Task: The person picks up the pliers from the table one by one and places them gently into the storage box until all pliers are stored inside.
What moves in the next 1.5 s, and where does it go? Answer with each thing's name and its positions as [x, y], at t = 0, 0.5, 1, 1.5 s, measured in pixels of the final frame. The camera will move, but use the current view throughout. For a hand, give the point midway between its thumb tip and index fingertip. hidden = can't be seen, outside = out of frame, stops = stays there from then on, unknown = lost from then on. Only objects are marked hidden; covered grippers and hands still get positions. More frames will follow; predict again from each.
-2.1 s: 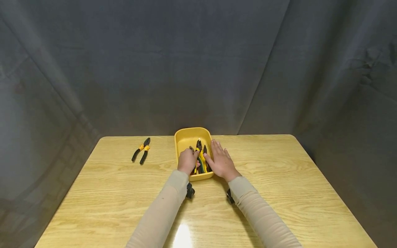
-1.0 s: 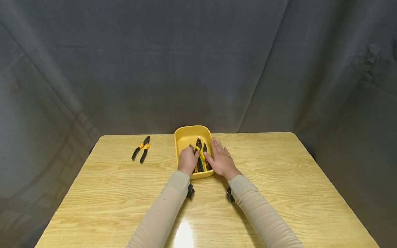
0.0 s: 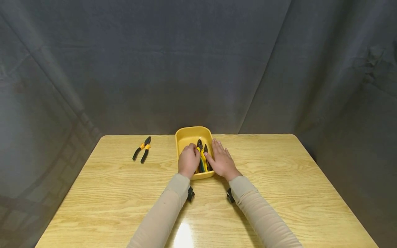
left hand: [199, 150] [199, 148] [196, 145] [190, 142]

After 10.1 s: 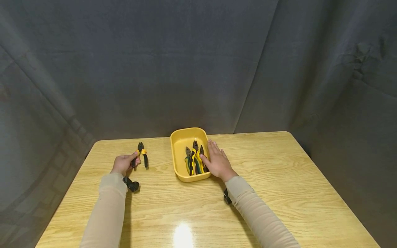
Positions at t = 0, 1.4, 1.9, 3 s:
black and orange-yellow handled pliers: [141, 154] [140, 153] [143, 151] [153, 146]
left hand: [139, 156] [136, 154] [139, 152] [151, 148]

